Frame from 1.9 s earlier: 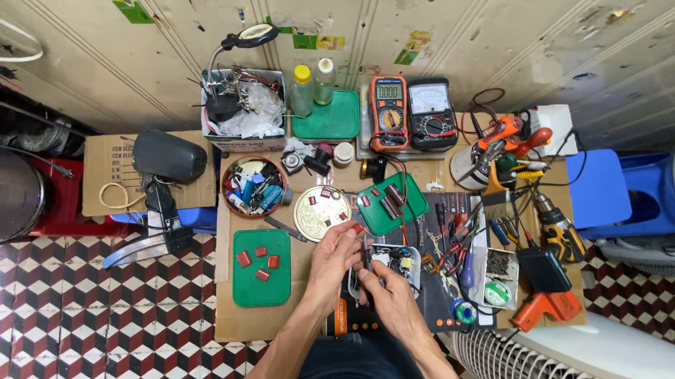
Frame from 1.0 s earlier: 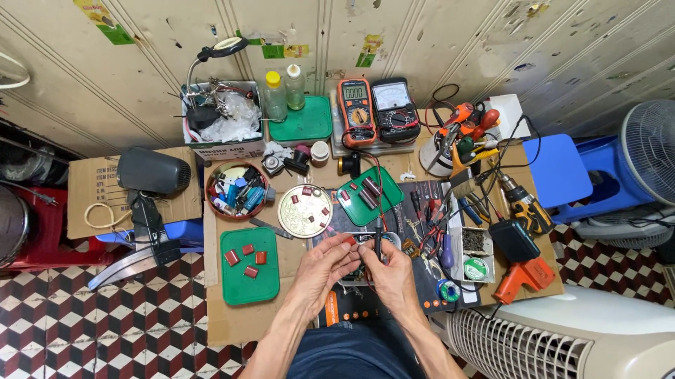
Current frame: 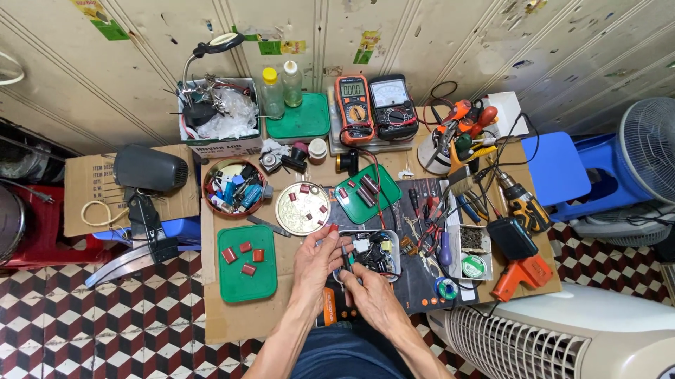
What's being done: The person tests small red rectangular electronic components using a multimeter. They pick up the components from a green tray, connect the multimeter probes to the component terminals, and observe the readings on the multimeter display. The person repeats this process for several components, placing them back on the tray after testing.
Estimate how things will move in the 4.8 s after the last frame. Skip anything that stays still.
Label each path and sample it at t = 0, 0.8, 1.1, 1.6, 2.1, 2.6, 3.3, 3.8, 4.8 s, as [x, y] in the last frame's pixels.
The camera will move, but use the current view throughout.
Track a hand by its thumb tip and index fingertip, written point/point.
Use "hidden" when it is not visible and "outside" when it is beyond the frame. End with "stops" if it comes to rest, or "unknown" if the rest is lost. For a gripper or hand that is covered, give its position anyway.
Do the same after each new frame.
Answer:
small red film capacitor: [333, 228] [315, 228] [318, 232] [323, 238] [324, 239] [331, 238] [337, 238] stops
black multimeter probe: [347, 264] [337, 264] [333, 264] [333, 271] [335, 271] [341, 269] [347, 270] stops
left hand: [334, 234]/[333, 229] [326, 242]/[320, 227] [328, 245]/[324, 232] [331, 251]/[328, 236] [332, 252]/[331, 240] [338, 251]/[337, 238] [342, 251]/[339, 236] stops
right hand: [344, 272]/[348, 289] [355, 253]/[355, 258] [360, 240]/[352, 235] [348, 243]/[341, 237] [349, 246]/[343, 237] [355, 247]/[348, 239] [359, 247]/[353, 240] stops

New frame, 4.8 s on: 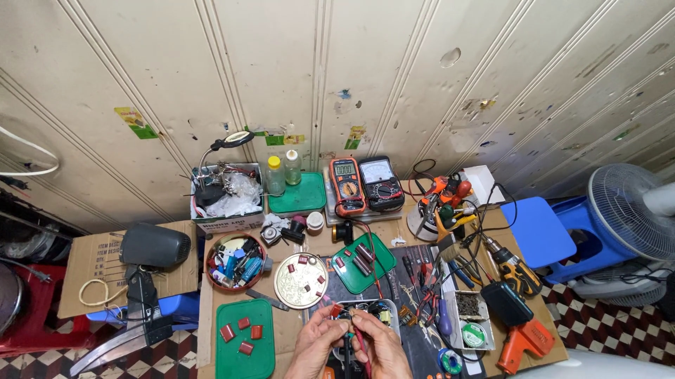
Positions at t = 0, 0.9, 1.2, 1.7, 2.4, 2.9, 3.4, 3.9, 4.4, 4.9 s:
small red film capacitor: [335, 311] [336, 310] [336, 309] [337, 311] [309, 322] [251, 351] [244, 358] [237, 366] stops
larger red film capacitor: [303, 259] [303, 259] [303, 259] [303, 259] [303, 259] [303, 259] [303, 259] [307, 267] [313, 278] [320, 290]
red multimeter probe: [360, 340] [360, 339] [359, 339] [360, 340] [340, 342] hidden hidden hidden hidden hidden
black multimeter probe: [346, 345] [346, 345] [346, 344] [346, 345] [328, 350] [311, 375] [345, 363] [374, 356] [366, 310] [345, 316]
left hand: [342, 325]/[337, 308] [343, 324]/[338, 308] [342, 324]/[339, 308] [343, 325]/[341, 309] [320, 331]/[317, 319] [265, 352]/[261, 348] [247, 350]/[240, 346] [301, 267]/[291, 264] [305, 270]/[304, 268] [316, 298]/[323, 296]
right hand: [358, 319]/[352, 313] [359, 318]/[353, 312] [359, 318]/[354, 312] [360, 319]/[354, 312] [333, 322]/[328, 316] outside [341, 377]/[333, 372] [369, 363]/[362, 369] [362, 323]/[353, 323] [343, 328]/[336, 335]

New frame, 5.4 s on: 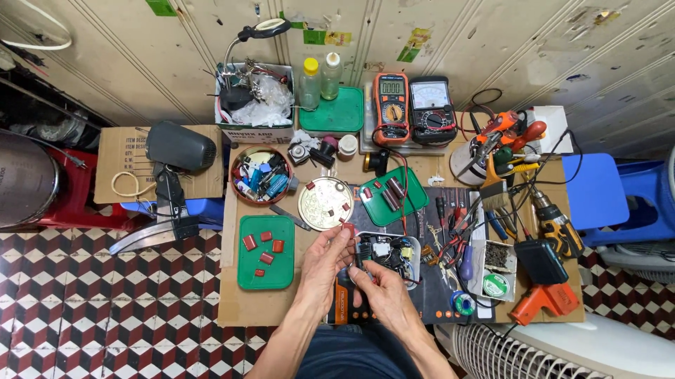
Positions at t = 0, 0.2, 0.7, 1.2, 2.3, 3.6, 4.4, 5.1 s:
larger red film capacitor: [348, 227] [349, 230] [346, 232] [351, 242] [361, 284] [350, 293] [384, 240] [381, 227]
red multimeter probe: hidden hidden hidden [378, 275] [396, 289] [386, 292] [408, 263] [406, 255]
black multimeter probe: [359, 260] [359, 259] [355, 261] [357, 276] [382, 309] [375, 322] [390, 275] [386, 262]
left hand: [345, 233]/[347, 229] [346, 234]/[347, 230] [352, 244]/[346, 229] [354, 252]/[351, 237] [371, 296]/[361, 279] [362, 305]/[350, 287] [387, 252]/[387, 241] [385, 238]/[380, 224]
right hand: [353, 270]/[349, 282] [353, 268]/[349, 282] [349, 269]/[345, 279] [373, 247]/[367, 237] [379, 275]/[368, 270] [367, 277]/[354, 273] [403, 242]/[393, 235] [402, 229]/[393, 223]

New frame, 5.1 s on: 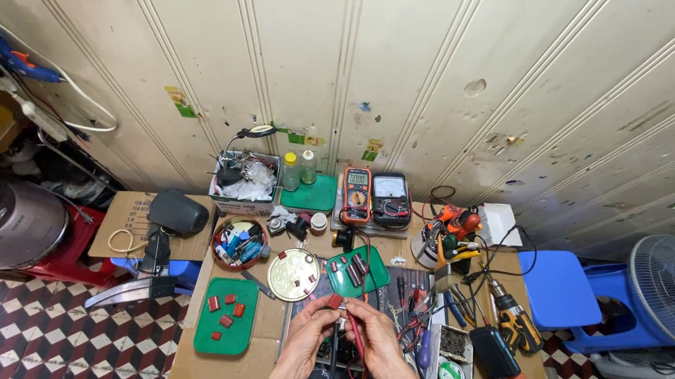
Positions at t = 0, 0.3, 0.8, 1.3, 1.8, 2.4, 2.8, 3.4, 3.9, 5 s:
red multimeter probe: [355, 333] [358, 330] [362, 328] [360, 325] [362, 322] [358, 332] [354, 331] [355, 330] [355, 331] [365, 313]
black multimeter probe: [335, 337] [338, 334] [343, 330] [341, 327] [342, 325] [336, 337] [334, 337] [334, 336] [335, 337] [326, 336]

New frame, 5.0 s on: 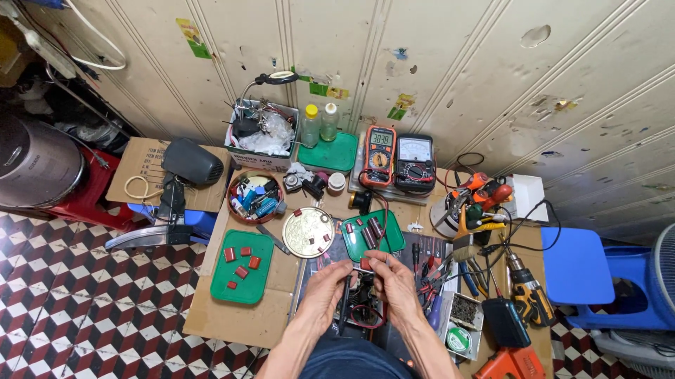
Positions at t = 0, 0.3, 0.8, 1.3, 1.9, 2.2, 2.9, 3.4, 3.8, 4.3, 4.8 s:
red multimeter probe: [386, 276] [391, 266] [391, 264] [391, 260] [386, 260] [388, 261] [388, 265] [394, 288] [379, 292] stops
black multimeter probe: [345, 294] [336, 291] [345, 294] [351, 300] [348, 308] [350, 307] [348, 309] [345, 304] [344, 298] [353, 286] [353, 291]
left hand: [348, 268]/[349, 262] [343, 262]/[348, 261] [355, 273]/[359, 273] [366, 279]/[368, 281] [367, 285]/[372, 289] [366, 286]/[372, 293] [366, 286]/[371, 292] [360, 281]/[366, 285] [352, 274]/[358, 278] [357, 268]/[364, 269] [358, 270]/[364, 271]
right hand: [372, 261]/[368, 255] [371, 262]/[368, 256] [368, 263]/[365, 267] [367, 260]/[367, 264] [361, 267]/[366, 272] [362, 269]/[366, 274] [362, 268]/[366, 274] [396, 262]/[379, 263] [383, 275]/[372, 266] [377, 264]/[371, 255] [378, 263]/[373, 256]

